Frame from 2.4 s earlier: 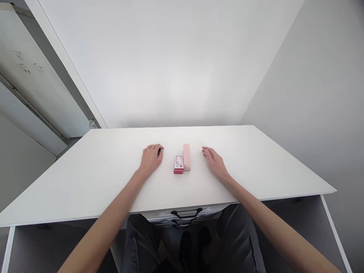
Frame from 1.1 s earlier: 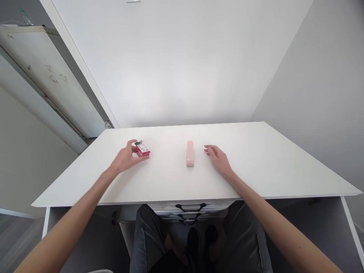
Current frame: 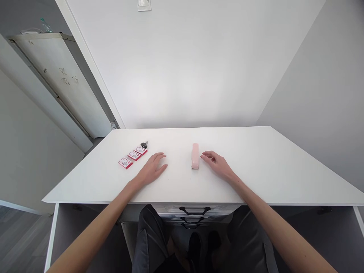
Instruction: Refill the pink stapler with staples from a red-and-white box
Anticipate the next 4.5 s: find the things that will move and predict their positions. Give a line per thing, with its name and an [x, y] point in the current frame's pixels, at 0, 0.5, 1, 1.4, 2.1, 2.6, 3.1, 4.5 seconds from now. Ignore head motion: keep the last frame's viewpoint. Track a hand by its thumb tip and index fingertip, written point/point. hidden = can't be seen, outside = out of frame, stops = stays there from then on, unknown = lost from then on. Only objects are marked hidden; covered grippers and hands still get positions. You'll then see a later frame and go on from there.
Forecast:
pink stapler: [195, 155] [188, 154] [186, 150] [185, 149] [185, 150] [185, 150] [184, 149] [179, 146]
left hand: [166, 165]/[167, 157] [183, 156]/[182, 150] [181, 151]/[181, 152] [184, 155]/[184, 155] [185, 157]/[184, 157] [179, 148]/[178, 150] [166, 140]/[161, 141] [180, 151]/[179, 150]
right hand: [204, 156]/[202, 155] [185, 157]/[184, 152] [185, 150]/[184, 148] [184, 147]/[182, 145] [184, 147]/[181, 145] [184, 147]/[182, 146] [184, 148]/[184, 146] [190, 141]/[187, 145]

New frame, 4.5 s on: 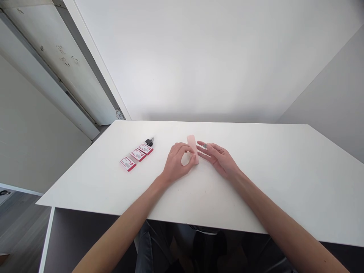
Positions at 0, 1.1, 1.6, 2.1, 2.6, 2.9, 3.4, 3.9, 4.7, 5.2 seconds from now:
pink stapler: [193, 149] [164, 138] stops
red-and-white staple box: [146, 149] [146, 149] [143, 152] [150, 157] [195, 162] [202, 158] [197, 159] [193, 157] stops
strip of metal staples: [205, 146] [213, 142] [212, 145] [211, 149] [209, 154] [208, 157] [205, 162] [205, 158] [199, 160] [199, 159]
left hand: [194, 156]/[193, 154] [165, 144]/[159, 135] [150, 156]/[138, 144] [156, 162]/[144, 150] [199, 169]/[190, 152] [197, 158]/[192, 147] [191, 152]/[189, 149] [184, 148]/[185, 149] [185, 147]/[187, 150] [185, 147]/[188, 151]
right hand: [209, 145]/[204, 148] [216, 141]/[213, 143] [217, 145]/[212, 146] [215, 149]/[210, 151] [207, 166]/[199, 167] [211, 159]/[201, 162] [207, 161]/[200, 164] [208, 155]/[203, 158] [203, 160]/[199, 162] [204, 157]/[198, 157]

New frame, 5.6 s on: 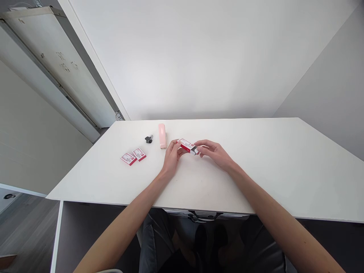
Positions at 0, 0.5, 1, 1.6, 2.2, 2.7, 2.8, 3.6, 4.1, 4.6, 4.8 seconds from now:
red-and-white staple box: [188, 146] [189, 146] [194, 148] [183, 152] [150, 148] [149, 149] stops
left hand: [181, 141]/[184, 145] [183, 143]/[182, 136] [193, 148]/[196, 141] [188, 162]/[182, 144] [155, 155]/[148, 145] [172, 143]/[175, 131] [171, 142]/[173, 132] [186, 149]/[190, 141] [186, 152]/[190, 158] stops
right hand: [198, 148]/[193, 146] [198, 148]/[193, 145] [201, 145]/[197, 144] [203, 141]/[198, 146] [201, 144]/[197, 148] [200, 143]/[196, 148] [200, 143]/[196, 148] [200, 143]/[197, 147] [202, 139]/[209, 148] [202, 146]/[216, 148] [205, 149]/[216, 148]

